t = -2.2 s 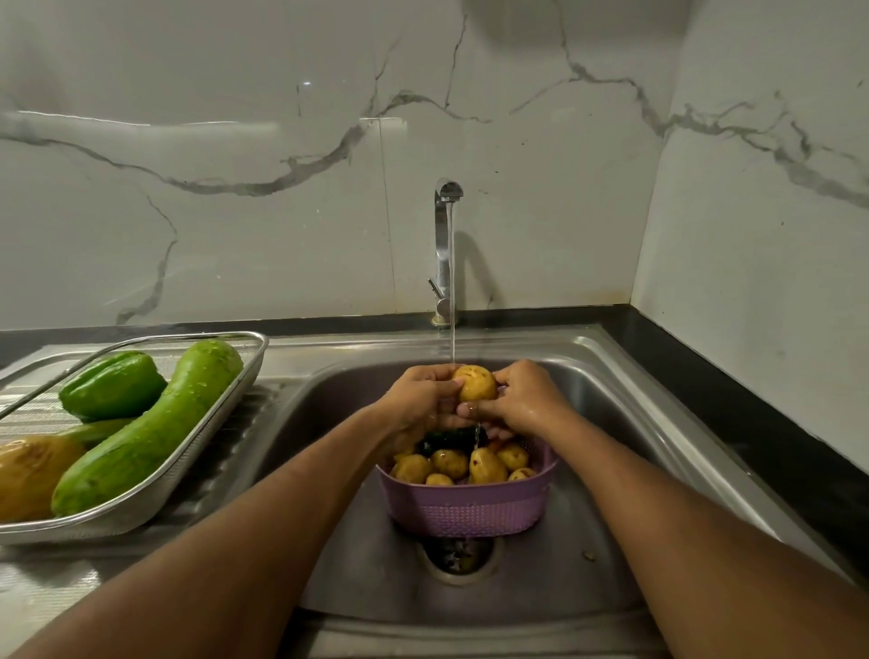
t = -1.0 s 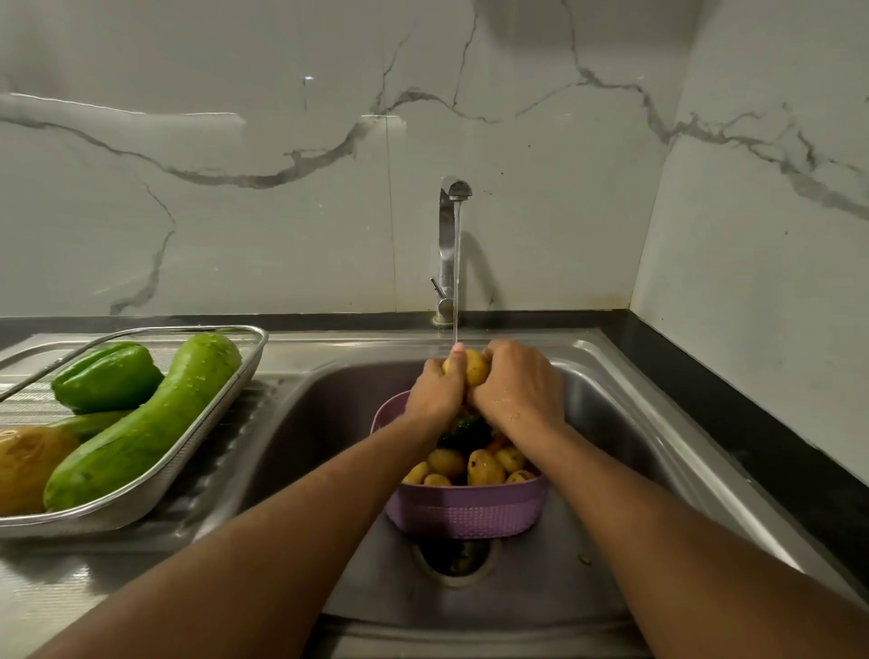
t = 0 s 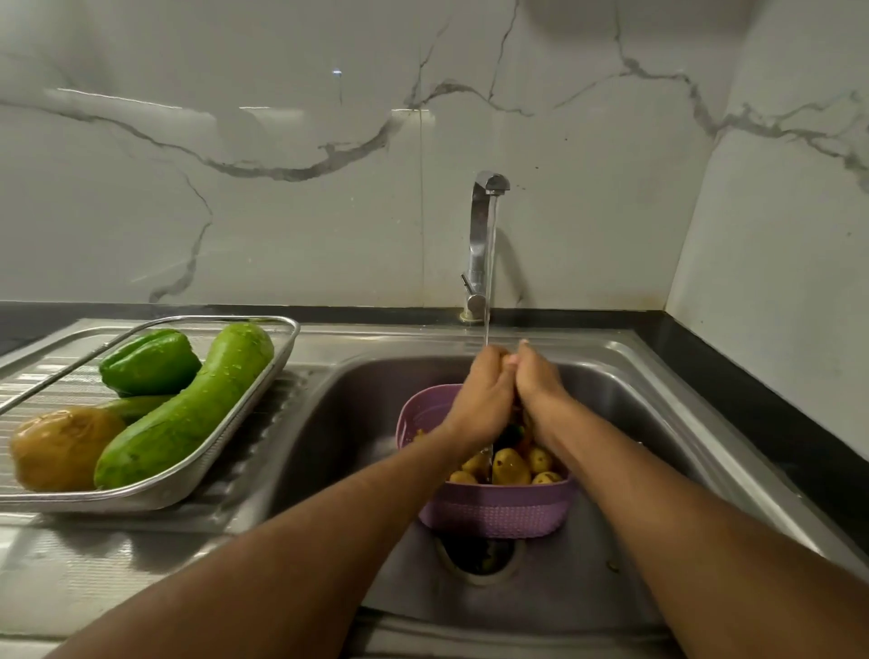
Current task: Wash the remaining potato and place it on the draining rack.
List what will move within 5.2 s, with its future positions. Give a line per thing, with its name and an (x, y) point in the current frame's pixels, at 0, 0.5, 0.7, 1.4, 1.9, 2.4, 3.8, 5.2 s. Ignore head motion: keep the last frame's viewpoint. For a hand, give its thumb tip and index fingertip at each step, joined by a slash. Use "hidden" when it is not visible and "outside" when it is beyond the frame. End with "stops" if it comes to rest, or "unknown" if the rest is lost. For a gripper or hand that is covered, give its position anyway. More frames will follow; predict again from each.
small yellow potato: (481, 370) (480, 366) (463, 375) (479, 368) (488, 364) (500, 370) (505, 369) (491, 389)
left hand: (513, 354)/(521, 361) (464, 341)/(497, 367) (441, 333)/(469, 381) (451, 321)/(485, 363) (468, 338)/(491, 347) (480, 343)/(501, 347) (493, 353)/(508, 355) (491, 356)/(495, 367)
right hand: (519, 343)/(490, 368) (486, 350)/(488, 343) (471, 355)/(461, 352) (478, 344)/(478, 336) (492, 343)/(487, 330) (503, 336)/(503, 342) (511, 349)/(506, 352) (495, 352)/(492, 349)

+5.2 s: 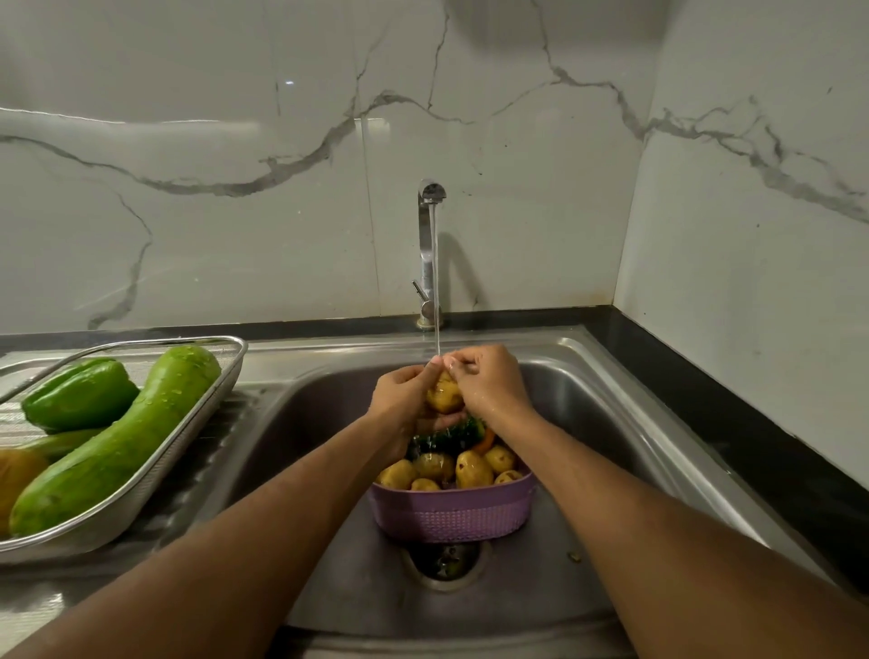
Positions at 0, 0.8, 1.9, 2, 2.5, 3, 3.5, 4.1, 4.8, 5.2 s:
small yellow potato: (445, 393) (451, 380) (443, 369) (445, 367) (447, 364) (444, 366) (440, 368) (450, 364) (449, 373) (437, 366)
left hand: (442, 360)/(448, 371) (445, 350)/(445, 367) (424, 362)/(439, 372) (426, 361)/(441, 370) (425, 353)/(446, 360) (425, 350)/(439, 353) (414, 356)/(437, 365) (425, 352)/(446, 358) (424, 367)/(449, 371) (413, 365)/(442, 375)
right hand: (447, 355)/(445, 353) (459, 349)/(445, 359) (440, 356)/(444, 346) (444, 350)/(441, 346) (437, 334)/(439, 355) (444, 339)/(438, 347) (434, 356)/(429, 359) (456, 342)/(449, 350) (452, 346)/(454, 365) (443, 350)/(441, 355)

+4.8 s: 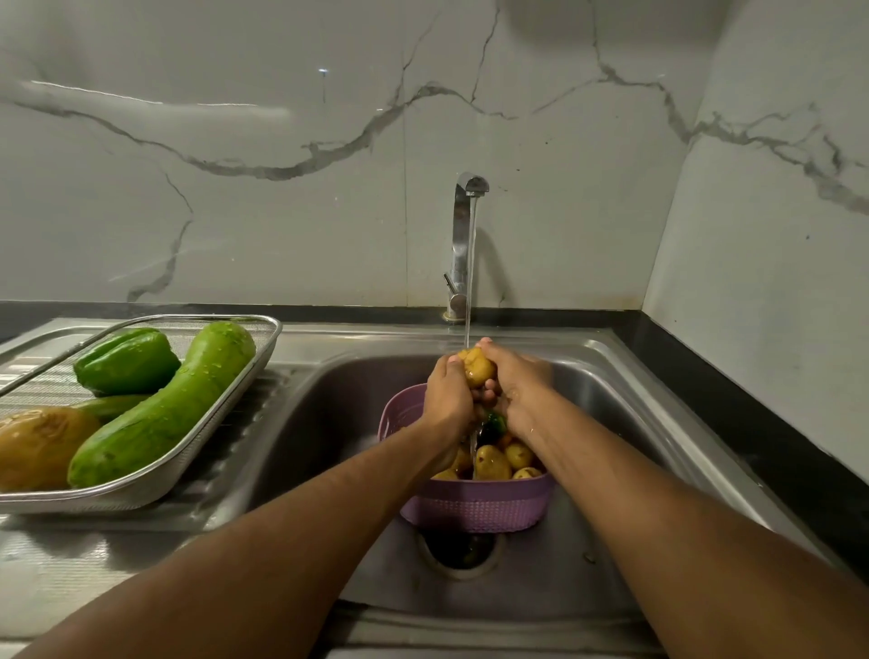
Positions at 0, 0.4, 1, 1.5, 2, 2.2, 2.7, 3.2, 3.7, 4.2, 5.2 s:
left hand: (451, 360)/(475, 365) (441, 357)/(467, 369) (446, 361)/(478, 385) (494, 361)/(485, 353) (451, 325)/(482, 375) (468, 334)/(468, 340) (448, 325)/(474, 352) (468, 339)/(458, 344) (474, 330)/(465, 336) (454, 339)/(472, 364) (466, 347)/(470, 360)
right hand: (480, 341)/(480, 359) (471, 343)/(468, 349) (466, 358)/(467, 345) (496, 348)/(486, 367) (492, 333)/(474, 335) (478, 345)/(453, 354) (459, 332)/(443, 337) (463, 349)/(439, 373) (477, 352)/(448, 364) (472, 346)/(475, 370) (480, 343)/(468, 354)

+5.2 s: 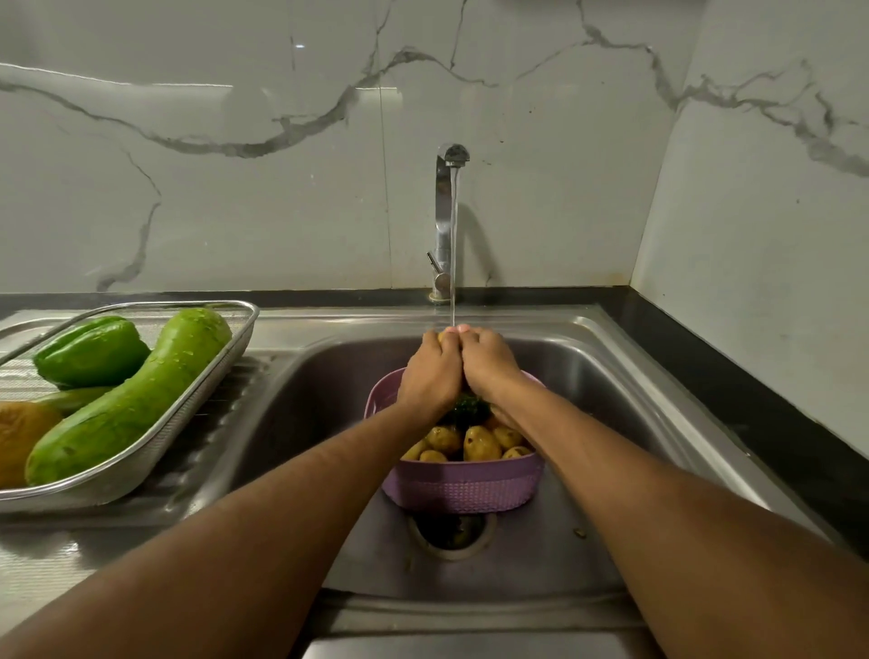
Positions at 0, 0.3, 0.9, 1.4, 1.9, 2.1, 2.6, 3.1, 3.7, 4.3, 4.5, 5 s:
small yellow potato: hidden hidden (459, 354) (448, 342) (455, 344) (459, 350) (458, 359) (447, 344) (454, 333) (453, 384) (460, 307) (455, 365)
left hand: (452, 327)/(457, 340) (439, 309)/(455, 320) (447, 325)/(453, 350) (432, 313)/(454, 338) (466, 344)/(464, 332) (459, 354)/(460, 333) (458, 361)/(457, 340) (437, 326)/(458, 354) (439, 314)/(449, 330) (437, 360)/(448, 394) (446, 299)/(458, 312) (442, 348)/(449, 349)
right hand: (466, 322)/(454, 334) (458, 305)/(453, 315) (480, 321)/(461, 367) (457, 316)/(451, 346) (475, 338)/(458, 361) (462, 346)/(461, 366) (474, 357)/(462, 372) (454, 325)/(451, 333) (471, 305)/(465, 324) (461, 353)/(458, 394) (480, 287)/(470, 297) (466, 335)/(461, 354)

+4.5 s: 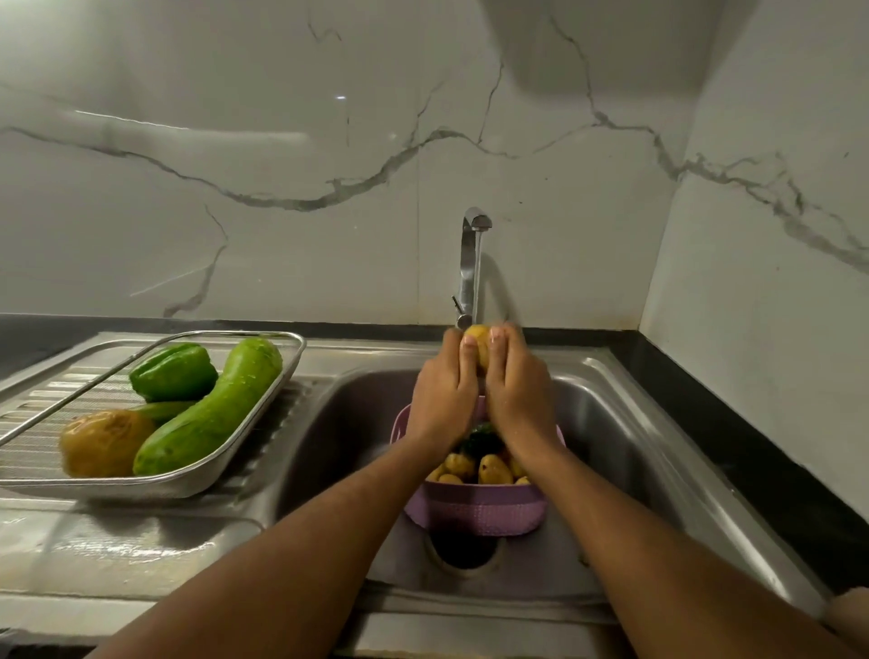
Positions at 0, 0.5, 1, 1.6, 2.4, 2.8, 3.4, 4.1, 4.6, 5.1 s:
small yellow potato: (479, 347) (473, 396) (456, 402) (121, 370) (110, 388) (104, 397) stops
yellow potato with dark spot: (494, 472) (494, 472) (494, 472) (494, 472) (494, 472) (494, 472) (494, 472) (488, 454) (471, 401) hidden
left hand: (468, 340)/(478, 351) (463, 381)/(468, 382) (459, 415)/(461, 380) (120, 395)/(137, 342) (299, 331)/(312, 325) (494, 453)/(486, 443) (481, 458)/(467, 440) (487, 456)/(473, 433) (460, 381)/(473, 377) (470, 374)/(486, 368)
right hand: (497, 331)/(489, 338) (484, 370)/(479, 386) (464, 377)/(460, 396) (460, 421)/(457, 422) (482, 409)/(481, 414) (500, 409)/(501, 416) (510, 458)/(507, 450) (500, 449)/(489, 462) (466, 372)/(462, 376) (478, 363)/(468, 377)

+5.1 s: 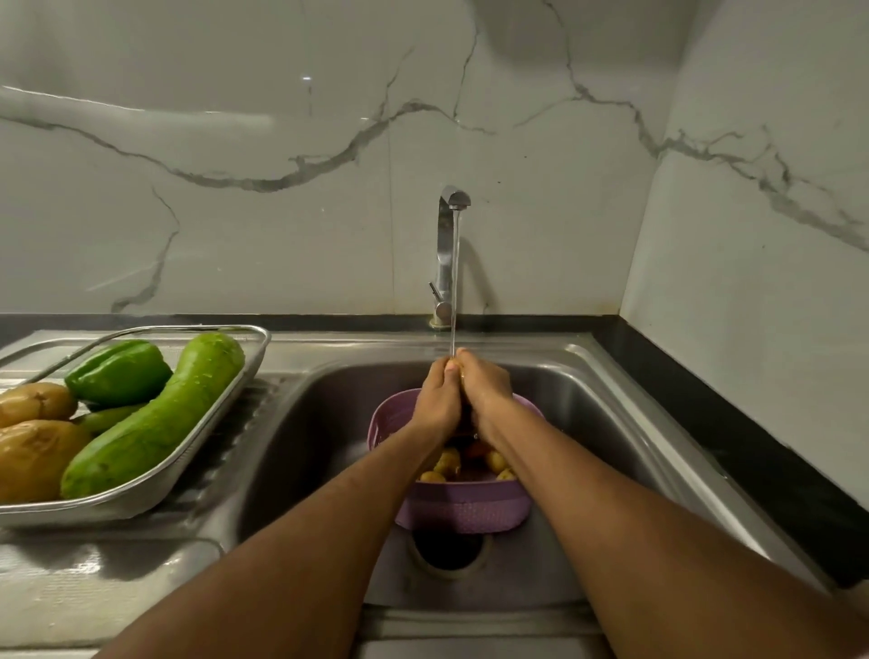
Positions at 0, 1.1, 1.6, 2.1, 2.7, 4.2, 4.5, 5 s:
left hand: (452, 366)/(468, 360) (434, 356)/(454, 345) (439, 355)/(460, 350) (438, 360)/(456, 356) (435, 366)/(454, 360) (449, 356)/(458, 344) (427, 350)/(452, 355) (426, 345)/(451, 358)
right hand: (460, 355)/(450, 370) (449, 339)/(457, 352) (451, 355)/(442, 356) (452, 353)/(454, 357) (447, 363)/(448, 364) (456, 342)/(458, 358) (446, 355)/(445, 352) (454, 344)/(453, 347)

